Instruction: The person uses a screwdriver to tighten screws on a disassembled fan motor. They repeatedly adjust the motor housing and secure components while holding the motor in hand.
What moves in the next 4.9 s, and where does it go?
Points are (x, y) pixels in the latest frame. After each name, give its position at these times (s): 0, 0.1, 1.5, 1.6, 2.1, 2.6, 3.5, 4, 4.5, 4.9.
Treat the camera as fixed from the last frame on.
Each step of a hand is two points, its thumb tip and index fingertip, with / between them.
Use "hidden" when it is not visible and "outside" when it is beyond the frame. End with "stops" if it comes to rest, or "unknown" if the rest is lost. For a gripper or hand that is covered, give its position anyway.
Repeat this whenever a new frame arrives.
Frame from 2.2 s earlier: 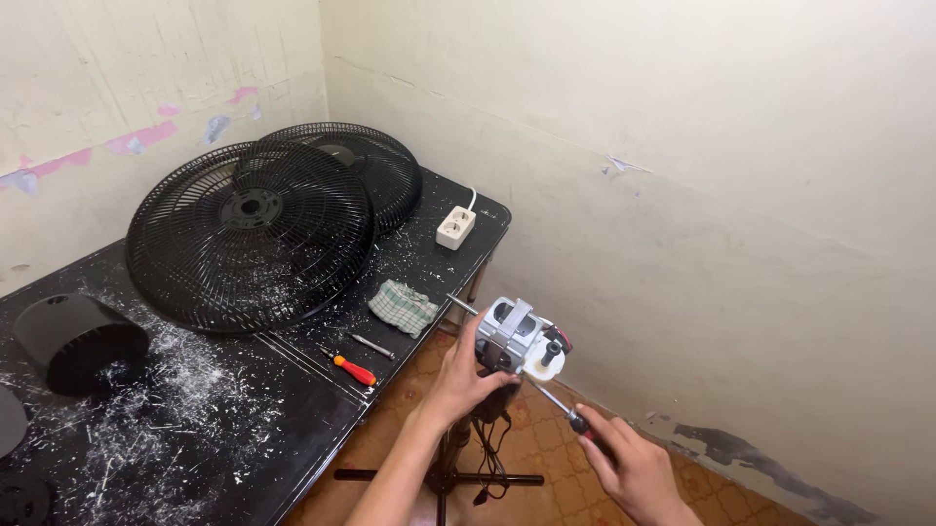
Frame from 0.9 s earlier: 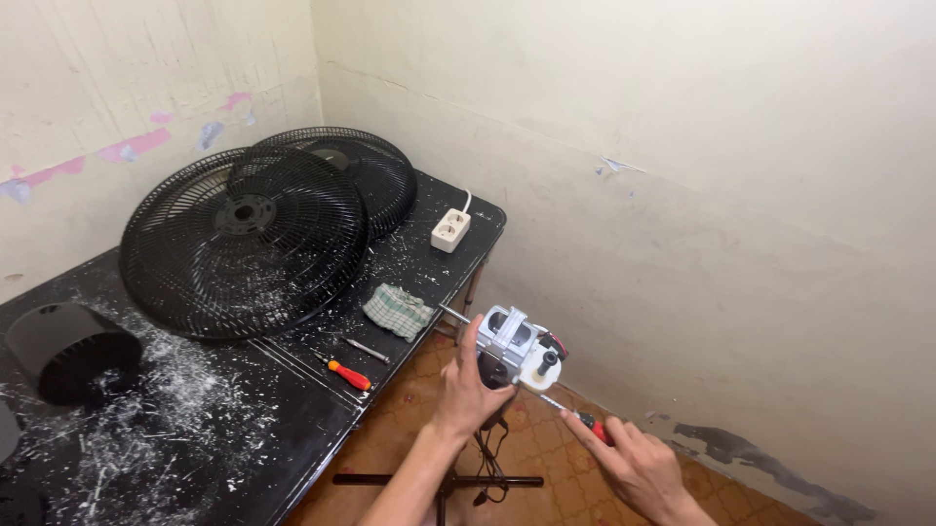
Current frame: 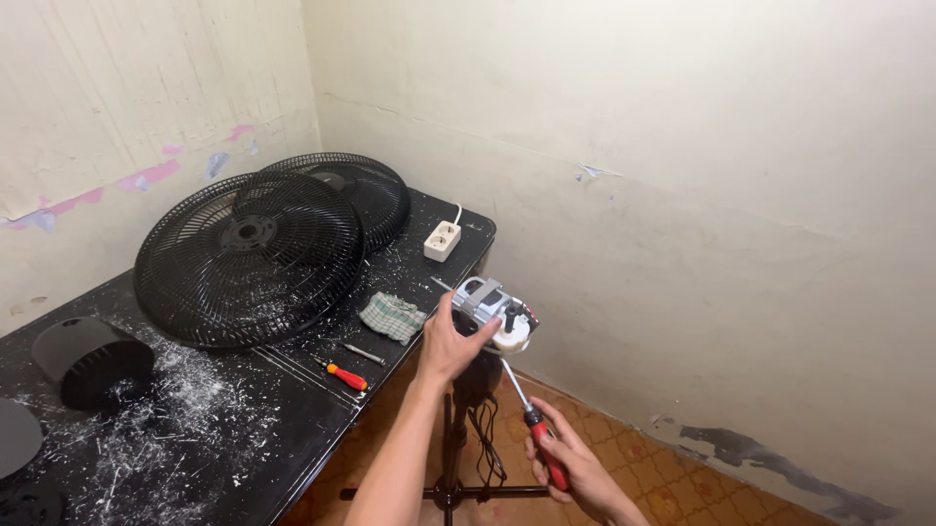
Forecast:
large red and black screwdriver: (537, 427) (529, 417) (541, 367) (543, 368) (548, 360) (533, 389) (539, 386) (542, 368) (540, 366) (538, 382)
left hand: (497, 322)/(467, 293) (498, 317)/(469, 291) (494, 301)/(463, 280) (492, 303)/(461, 283) (494, 307)/(464, 281) (494, 308)/(462, 278) (494, 309)/(465, 283) (496, 310)/(464, 287) (494, 314)/(461, 289) (498, 322)/(433, 295)
right hand: (544, 437)/(533, 401) (539, 425)/(528, 393) (553, 372)/(541, 360) (548, 372)/(544, 349) (571, 379)/(540, 354) (541, 390)/(523, 362) (549, 383)/(524, 361) (549, 374)/(530, 353) (565, 383)/(527, 356) (564, 435)/(547, 388)

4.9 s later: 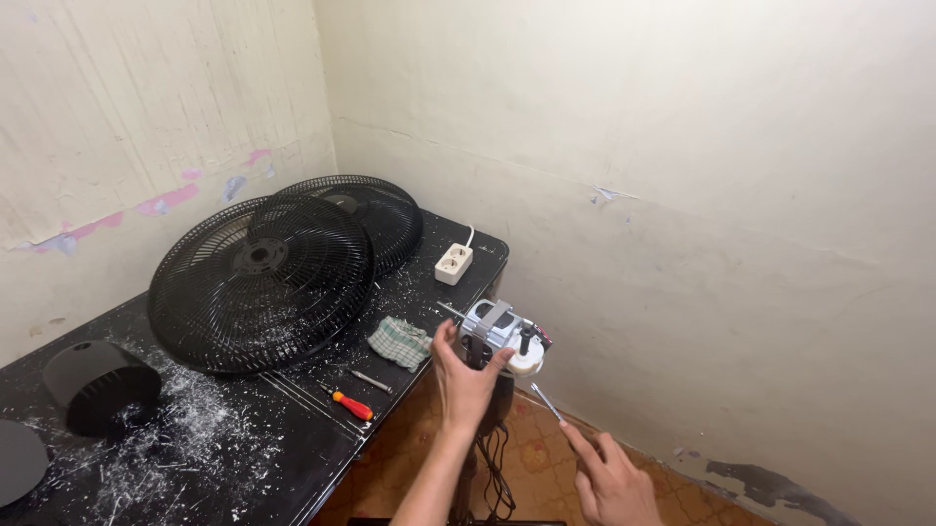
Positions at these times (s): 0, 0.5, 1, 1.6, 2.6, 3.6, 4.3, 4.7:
large red and black screwdriver: (556, 413) (490, 444) (399, 442) (313, 421) (311, 429) stops
small red and orange screwdriver: (348, 402) (348, 402) (348, 402) (348, 402) (353, 399) (548, 444) (556, 435) (554, 434)
silver fan motor with white gearbox: (502, 335) (498, 362) stops
left hand: (512, 350)/(445, 320) (477, 435)/(466, 427) (390, 424)/(393, 421) (295, 405)/(294, 410) (284, 415)/(284, 421) (498, 429)/(503, 417) (523, 413)/(522, 404) (522, 412)/(522, 404)
right hand: (584, 472)/(565, 420) (491, 463)/(508, 431) (403, 465)/(408, 429) (334, 441)/(336, 416) (358, 411)/(369, 390) (564, 465)/(558, 451) (572, 455)/(566, 440) (565, 453)/(560, 439)

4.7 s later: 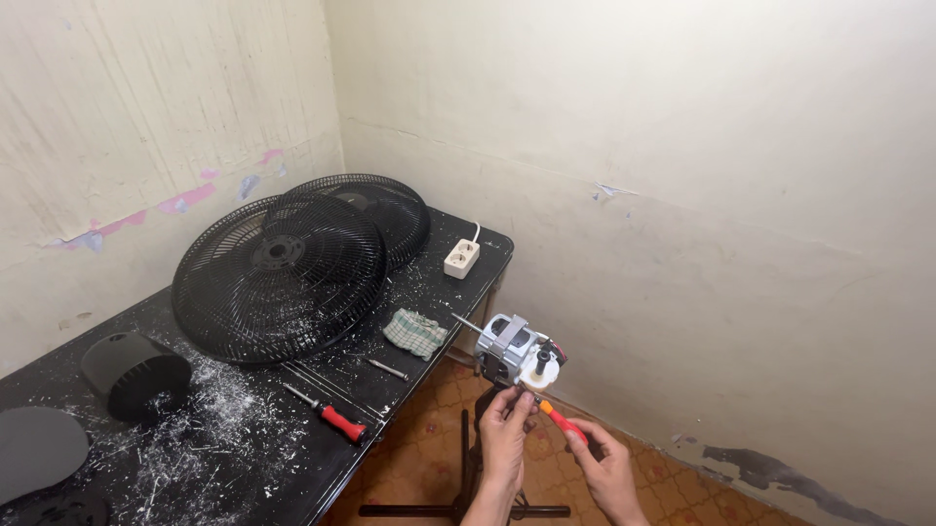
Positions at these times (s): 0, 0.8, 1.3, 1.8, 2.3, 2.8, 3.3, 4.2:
left hand: (529, 397)/(528, 390) (527, 392)/(522, 382) (526, 389)/(519, 377) (529, 385)/(518, 375) stops
right hand: (569, 436)/(565, 423) (578, 438)/(579, 417) (587, 423)/(571, 430) (584, 423)/(576, 407) (564, 430)/(568, 414) (578, 422)/(567, 416) (564, 432)/(562, 416) (571, 426)/(575, 408)

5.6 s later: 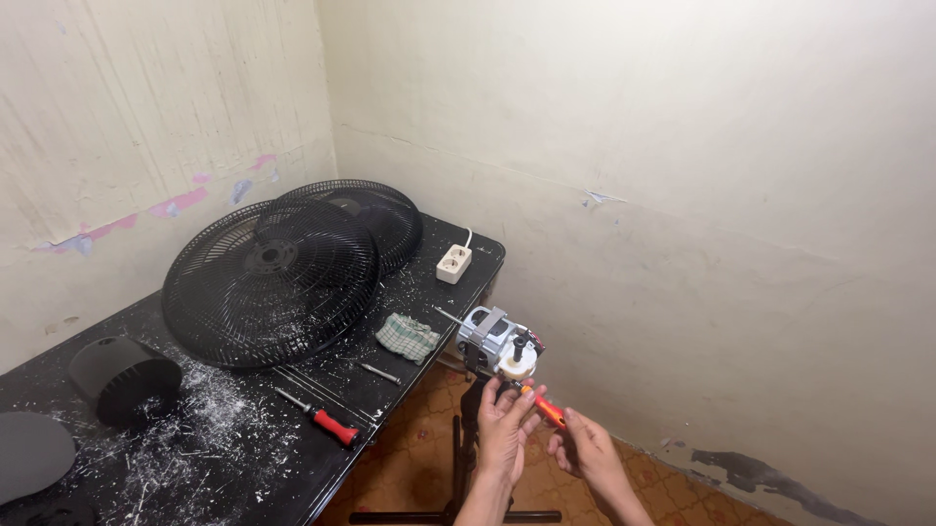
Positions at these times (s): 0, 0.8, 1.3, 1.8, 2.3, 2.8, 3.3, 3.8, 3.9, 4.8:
small red and orange screwdriver: (544, 405) (536, 407) (536, 412) (528, 433) (532, 437) (455, 436) (387, 414) (354, 392) stops
small silver screw: hidden hidden hidden hidden hidden hidden hidden (274, 459) (275, 457) (325, 454)
left hand: (529, 394)/(507, 372) (490, 386)/(506, 373) (494, 383)/(500, 375) (499, 400)/(504, 398) (504, 400)/(506, 398) (418, 397)/(423, 392) (289, 434)/(296, 428) (249, 468)/(258, 464) (252, 466)/(260, 462) (326, 462)/(339, 452)
right hand: (571, 412)/(548, 423) (560, 422)/(548, 413) (547, 433)/(549, 412) (533, 456)/(535, 436) (537, 453)/(537, 443) (460, 450)/(459, 441) (389, 425)/(392, 412) (353, 397)/(361, 388) (354, 397)/(361, 389) (323, 451)/(316, 445)

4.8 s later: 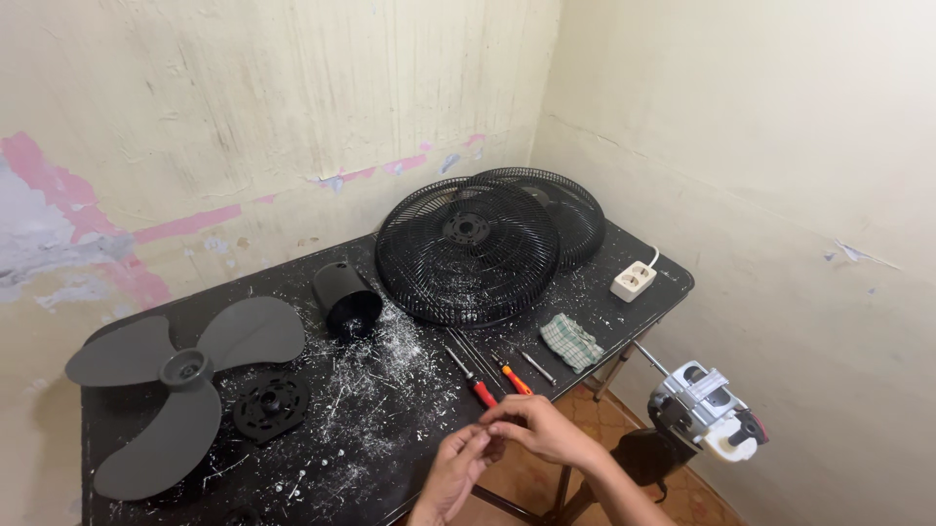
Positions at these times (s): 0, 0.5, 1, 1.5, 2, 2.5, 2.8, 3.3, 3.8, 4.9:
small silver screw: (487, 428) (542, 448) (589, 478) (625, 502) (624, 511) (617, 487) (610, 472) (581, 473) hidden hidden
left hand: (482, 434)/(495, 431) (532, 442)/(538, 452) (531, 429)/(606, 385) (547, 427)/(643, 393) (553, 434)/(657, 406) (557, 425)/(636, 402) (547, 412)/(629, 387) (525, 413)/(602, 394) (517, 439)/(538, 421) (379, 490)/(375, 482)
right hand: (492, 427)/(485, 419) (545, 449)/(544, 451) (591, 481)/(587, 478) (622, 502)/(622, 500) (624, 511)/(624, 507) (621, 501)/(627, 486) (623, 497)/(624, 466) (593, 498)/(598, 475) (540, 467)/(537, 453) (438, 477)/(433, 474)

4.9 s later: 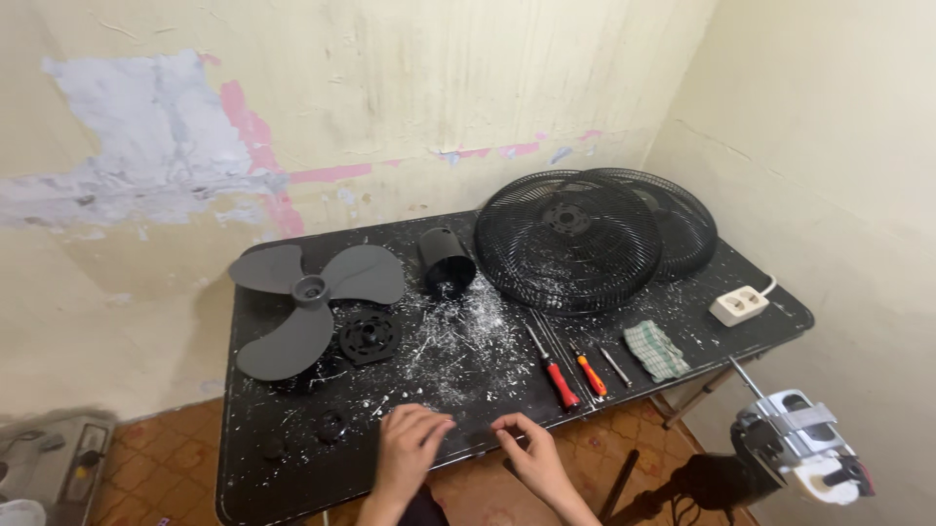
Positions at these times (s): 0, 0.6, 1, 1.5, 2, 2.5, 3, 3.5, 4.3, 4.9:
left hand: (447, 427)/(445, 420) (378, 429)/(378, 424) (385, 431)/(382, 425) (384, 435)/(379, 429) (382, 435)/(377, 431) (382, 435)/(375, 427) (384, 436)/(375, 425) (381, 424)/(369, 412) (521, 399)/(517, 383) (518, 404)/(510, 399)
right hand: (499, 433)/(494, 430) (470, 419)/(468, 413) (475, 419)/(472, 413) (477, 419)/(474, 413) (477, 420)/(475, 413) (477, 420)/(474, 414) (478, 418)/(476, 413) (523, 413)/(520, 406) (590, 388)/(599, 372) (628, 433)/(633, 415)

